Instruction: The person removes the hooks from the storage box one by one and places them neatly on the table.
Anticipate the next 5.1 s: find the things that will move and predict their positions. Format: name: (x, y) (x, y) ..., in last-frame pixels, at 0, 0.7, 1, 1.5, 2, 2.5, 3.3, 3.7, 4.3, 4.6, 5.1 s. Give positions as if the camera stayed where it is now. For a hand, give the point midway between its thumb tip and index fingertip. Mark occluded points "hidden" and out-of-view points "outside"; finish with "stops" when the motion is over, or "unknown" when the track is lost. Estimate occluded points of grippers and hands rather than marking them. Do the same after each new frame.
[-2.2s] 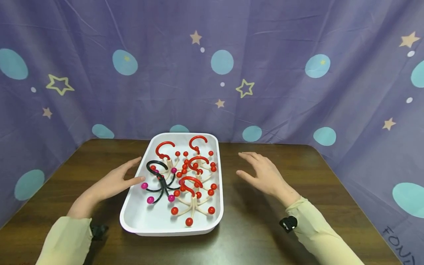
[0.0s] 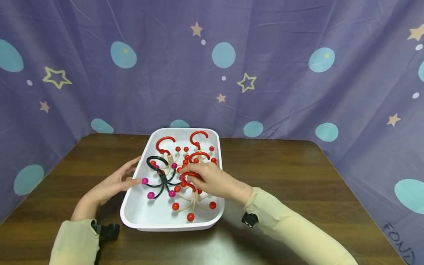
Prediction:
red and beige multi-prong hook: (195, 195) (194, 191) (194, 187) (205, 179) (224, 171) (237, 162) (247, 153) (248, 152) (248, 150) stops
right hand: (179, 177) (177, 172) (179, 166) (191, 157) (210, 148) (225, 140) (238, 132) stops

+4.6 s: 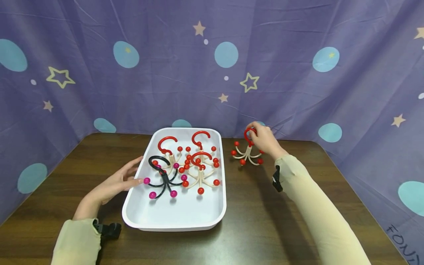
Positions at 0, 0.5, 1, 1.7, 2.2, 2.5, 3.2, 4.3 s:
right hand: (244, 129) (242, 129) (241, 129) (229, 126) (214, 132) (205, 140) (190, 154) (189, 156)

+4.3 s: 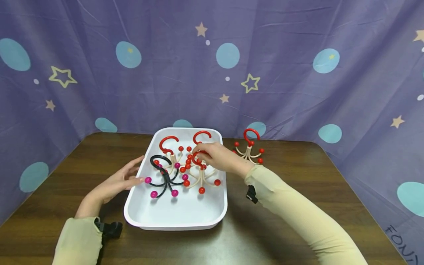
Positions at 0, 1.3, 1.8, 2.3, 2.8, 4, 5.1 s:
red and beige multi-prong hook: (202, 172) (204, 167) (211, 161) (225, 159) (238, 159) (267, 153) (278, 144)
right hand: (190, 156) (194, 149) (204, 141) (219, 139) (233, 139) (263, 134) (279, 124)

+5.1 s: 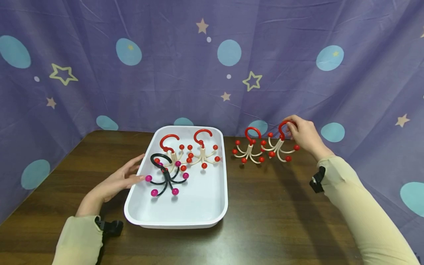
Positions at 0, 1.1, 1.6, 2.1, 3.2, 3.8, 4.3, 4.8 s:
right hand: (280, 122) (278, 126) (274, 128) (272, 127) (253, 116) (229, 115) (211, 120) (197, 129)

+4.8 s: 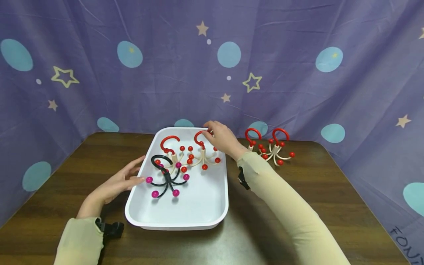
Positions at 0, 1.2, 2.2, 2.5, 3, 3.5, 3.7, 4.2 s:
red and beige multi-prong hook: (203, 152) (203, 153) (208, 147) (212, 145) (224, 148) (238, 152) (242, 153) (248, 160)
right hand: (198, 130) (191, 137) (198, 127) (204, 125) (217, 126) (229, 130) (234, 133) (240, 140)

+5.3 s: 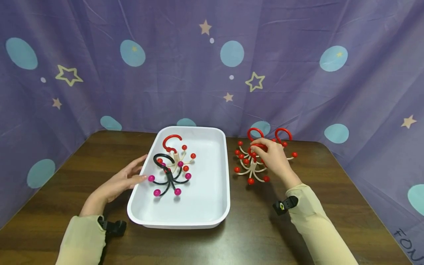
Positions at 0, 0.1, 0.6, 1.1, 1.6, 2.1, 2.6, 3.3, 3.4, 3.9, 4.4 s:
right hand: (245, 146) (246, 146) (246, 145) (245, 142) (237, 134) (218, 129) (197, 129) (174, 137) (171, 139) (159, 153) (151, 157)

